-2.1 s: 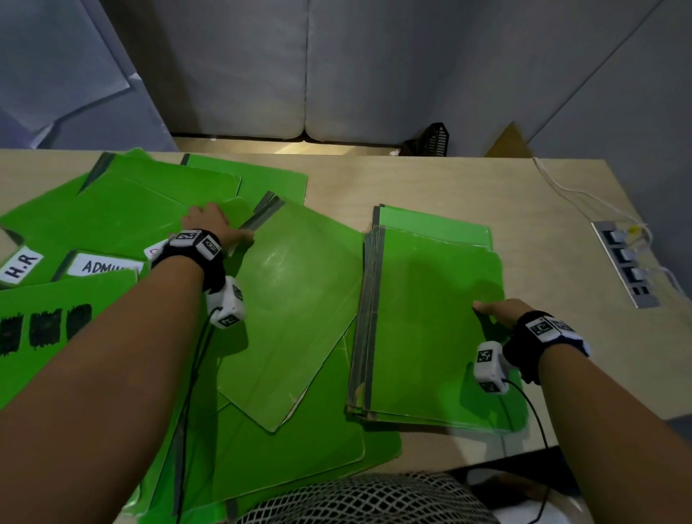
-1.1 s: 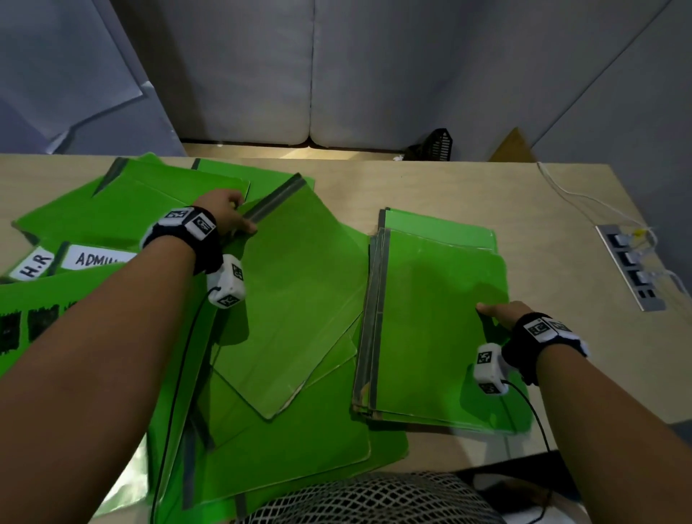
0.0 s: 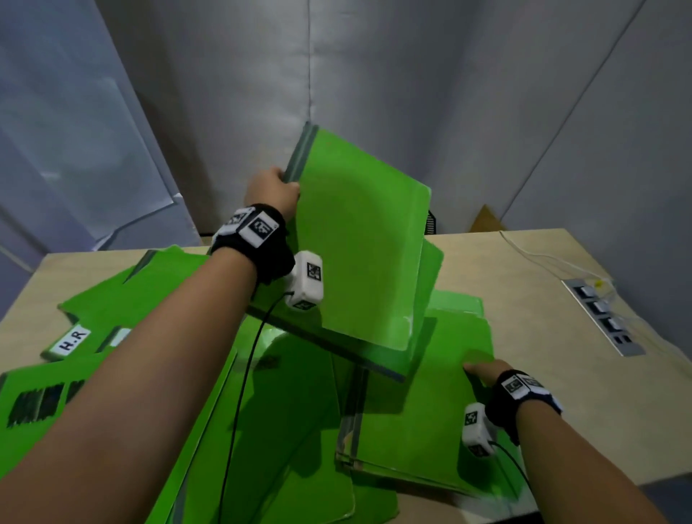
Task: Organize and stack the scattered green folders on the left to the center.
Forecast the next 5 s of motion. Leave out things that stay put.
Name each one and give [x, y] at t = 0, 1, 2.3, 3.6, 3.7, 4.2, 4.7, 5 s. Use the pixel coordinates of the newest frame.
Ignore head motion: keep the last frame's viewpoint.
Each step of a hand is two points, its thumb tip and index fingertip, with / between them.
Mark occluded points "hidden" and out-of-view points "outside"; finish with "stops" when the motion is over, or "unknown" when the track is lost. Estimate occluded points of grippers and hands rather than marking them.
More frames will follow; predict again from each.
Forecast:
stack of green folders: [427, 400] [459, 400] [430, 382] [422, 384] stops
plain green folders with grey spines: [351, 243] [387, 297] [424, 381] stops
green folder with smudged label: hidden hidden [264, 407] [283, 401] [283, 403] [291, 399] [293, 374] [298, 279]
left hand: [295, 183]/[289, 182] [338, 250]/[336, 243] [367, 355]/[357, 334] [284, 328]/[275, 291] [266, 349]/[234, 318] [283, 335]/[247, 304] [269, 306]/[243, 300] [280, 216]/[263, 207]
right hand: [463, 370]/[474, 376] [447, 370]/[480, 376] [453, 352]/[482, 371] [451, 372]/[481, 389] [450, 372]/[480, 391] [453, 368]/[480, 394] [451, 367]/[481, 393] [451, 369]/[482, 388]

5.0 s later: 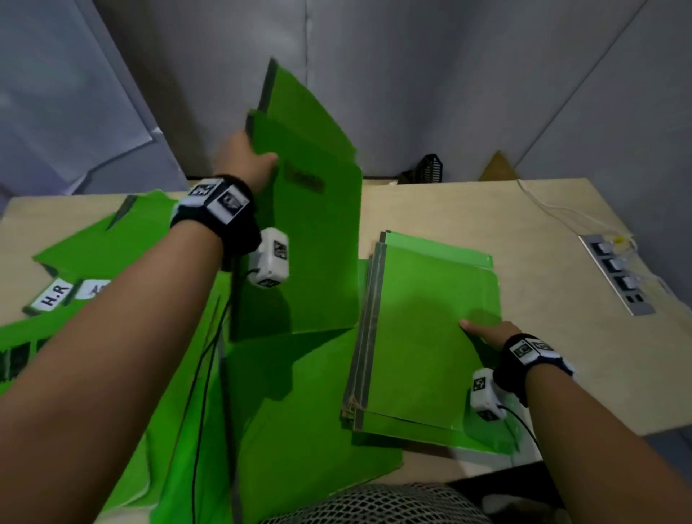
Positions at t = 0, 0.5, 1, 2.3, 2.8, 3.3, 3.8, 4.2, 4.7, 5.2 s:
stack of green folders: [429, 340] [429, 341] [442, 349] [433, 348] [450, 343] [462, 333] [445, 342] [446, 343] [445, 345] [441, 349]
plain green folders with grey spines: [425, 337] [424, 338] [444, 343] hidden hidden hidden hidden hidden hidden hidden
green folder with smudged label: [301, 232] [329, 208] [364, 312] [438, 366] [452, 362] [467, 351] [448, 359] [449, 361] stops
glossy plain green folder: [303, 416] [303, 416] [303, 416] [306, 409] [318, 401] [331, 379] [310, 342] [291, 361] stops
green folder with four black scribbles: [27, 351] [27, 351] [27, 351] [27, 351] [27, 351] [27, 351] [27, 351] [30, 445] [110, 404] [135, 368]
green folder labelled ADMIN: [95, 292] [95, 292] [95, 292] [95, 292] [95, 292] [95, 292] [95, 292] [95, 292] outside [80, 412]
left hand: [278, 156]/[257, 145] [300, 107]/[273, 98] [334, 228]/[320, 220] [264, 360]/[217, 342] [258, 326]/[251, 331] [287, 321]/[273, 313] [265, 259]/[248, 245] [199, 320]/[138, 311] [275, 307]/[223, 302] [157, 371]/[109, 343]
right hand: [459, 326]/[488, 345] [462, 327]/[485, 336] [479, 305]/[487, 328] [451, 329]/[479, 333] [482, 302]/[504, 335] [496, 307]/[509, 303] [473, 312]/[498, 336] [471, 313]/[500, 333] [473, 312]/[503, 336] [470, 322]/[496, 343]

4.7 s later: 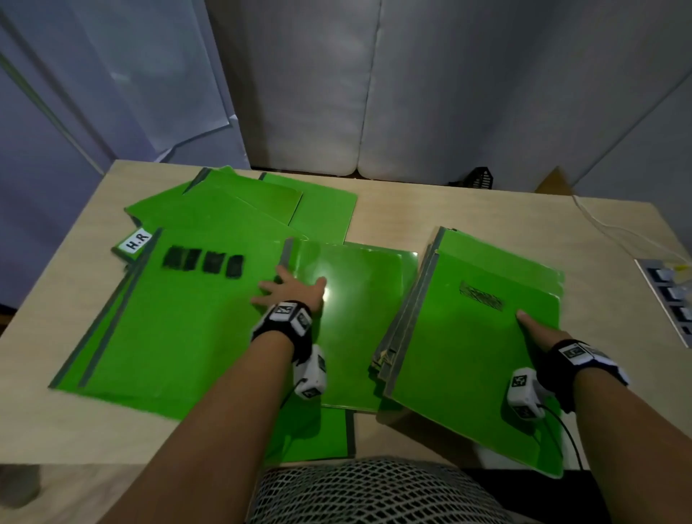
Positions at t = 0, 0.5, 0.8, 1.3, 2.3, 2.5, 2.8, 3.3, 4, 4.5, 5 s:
stack of green folders: [476, 344] [472, 347] [474, 345] [465, 349] [474, 351] [472, 349] [458, 343] [430, 374] [451, 334] [444, 307] [372, 326]
green folder with smudged label: [479, 359] [475, 362] [476, 361] [466, 363] [470, 363] [469, 363] [455, 357] [423, 377] hidden hidden hidden
green folder with four black scribbles: [184, 324] [202, 305] [215, 305] [225, 246] [350, 313] [355, 312] [379, 263] [465, 231] [451, 327] [444, 312] [366, 329]
green folder labelled ADMIN: [92, 351] [161, 321] stops
left hand: [321, 277]/[275, 267] [213, 316]/[178, 287] [214, 296]/[137, 276] [210, 216]/[178, 183] [310, 294]/[282, 290] [312, 294]/[280, 283] [341, 221]/[334, 206] [409, 194]/[396, 171] [417, 308]/[373, 293] [407, 285]/[396, 291] [314, 296]/[298, 296]
right hand: [510, 313]/[538, 346] [505, 322]/[529, 352] [508, 325]/[531, 353] [507, 329]/[524, 352] [519, 356]/[519, 333] [507, 327]/[520, 349] [506, 323]/[521, 344] [500, 303]/[501, 325] [490, 288]/[515, 324] [500, 260]/[519, 292] [412, 291]/[440, 307]

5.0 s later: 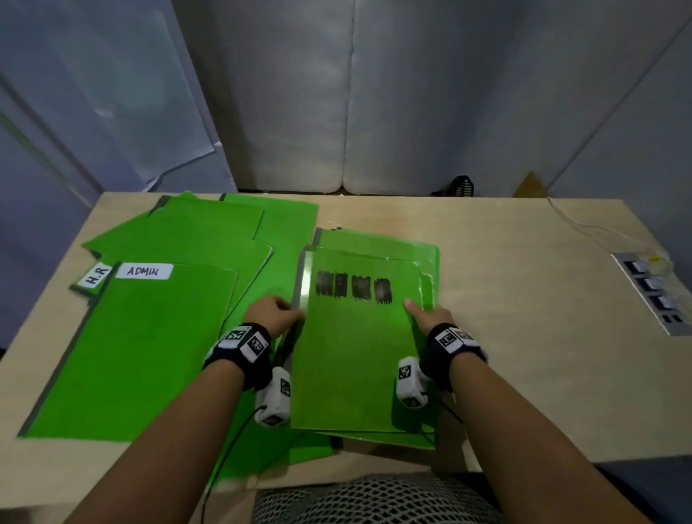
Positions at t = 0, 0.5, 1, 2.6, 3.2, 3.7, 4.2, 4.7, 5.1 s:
stack of green folders: [365, 337] [367, 335] [403, 340] [405, 339] [404, 342] [422, 341] [404, 343] stops
green folder with four black scribbles: [359, 340] [362, 340] [400, 344] [401, 348] [402, 345] [439, 332] hidden hidden hidden
green folder labelled ADMIN: [135, 351] [155, 348] [220, 337] hidden [231, 250] [359, 334] [393, 348] [393, 345] [389, 341]
green folder labelled H.R: [178, 246] [178, 246] [171, 260] hidden [145, 266] hidden hidden hidden hidden
green folder with torn white label: [222, 219] [222, 219] [222, 219] [222, 219] [222, 219] [222, 219] [222, 219] [248, 267] [253, 270]
left hand: [306, 312]/[291, 313] [292, 325]/[274, 300] [282, 312]/[271, 288] unknown
right hand: [402, 300]/[431, 313] [408, 301]/[437, 313] [436, 307]/[465, 320] [438, 303]/[468, 321] [440, 302]/[469, 321] [442, 285]/[463, 315] [422, 309]/[470, 320] [424, 307]/[467, 321] [422, 306]/[463, 324]

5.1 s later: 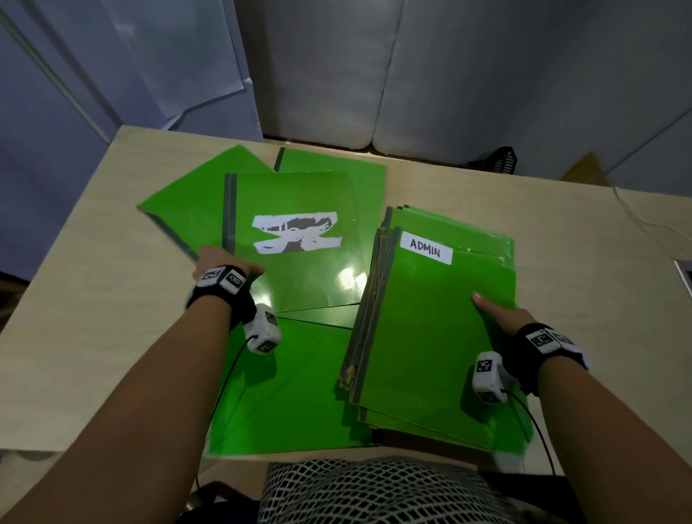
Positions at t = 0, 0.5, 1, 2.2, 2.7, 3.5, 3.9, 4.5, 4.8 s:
green folder with torn white label: [292, 240] [267, 225] [306, 180] [442, 317] [442, 313] [443, 310] [443, 311] [452, 321] [452, 322]
bright green folder with dark spine: [364, 211] [364, 211] [364, 211] [327, 252] [326, 249] [313, 311] [324, 290] [338, 205] [295, 226]
large vivid green folder: [287, 378] [287, 378] [287, 378] [287, 378] [287, 378] [287, 378] [311, 436] [340, 364] [340, 364]
left hand: [266, 269]/[212, 262] [242, 264]/[215, 262] [272, 201]/[259, 215] [271, 301]/[220, 283] [282, 309]/[233, 299] [268, 361]/[224, 330] [287, 315]/[239, 303] [265, 200]/[246, 186] [288, 259]/[273, 254]
right hand: [465, 297]/[499, 317] [465, 298]/[497, 318] [466, 297]/[500, 317] [471, 303]/[497, 319] [483, 297]/[493, 321] [482, 286]/[496, 305] [482, 287]/[493, 304] [493, 300]/[503, 315] [492, 299]/[504, 316]

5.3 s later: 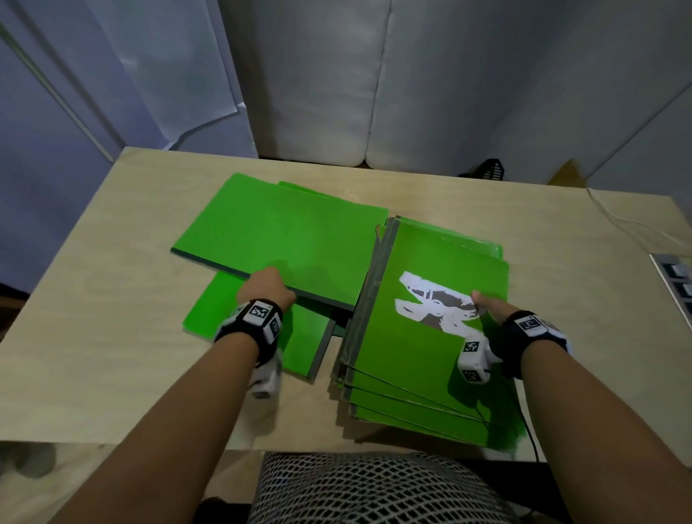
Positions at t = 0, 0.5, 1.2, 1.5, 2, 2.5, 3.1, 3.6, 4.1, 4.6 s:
green folder with torn white label: [430, 316] [431, 316] [431, 317] [431, 316] [432, 316] [442, 323] [442, 320] [444, 321] [435, 316] [437, 311]
bright green folder with dark spine: [283, 240] [279, 225] [245, 273] [249, 276] [249, 227] [325, 233] [329, 227] [325, 234] [312, 242] [283, 211]
large vivid green folder: [281, 324] [281, 324] [281, 324] [309, 316] [348, 305] [380, 296] [369, 298] [370, 303] [326, 343] [280, 333]
left hand: [289, 297]/[278, 296] [286, 269]/[304, 242] [347, 313]/[316, 266] [322, 315]/[315, 269] [289, 217]/[290, 211] [262, 253]/[281, 241] [288, 251]/[280, 267] [299, 280]/[286, 282] [260, 256]/[245, 253] [223, 221]/[212, 203]
right hand: [468, 293]/[474, 313] [469, 292]/[486, 316] [463, 294]/[478, 321] [467, 292]/[484, 317] [464, 295]/[480, 320] [464, 295]/[483, 320] [467, 289]/[484, 314] [468, 290]/[487, 320] [475, 281]/[487, 318] [495, 279]/[494, 327]

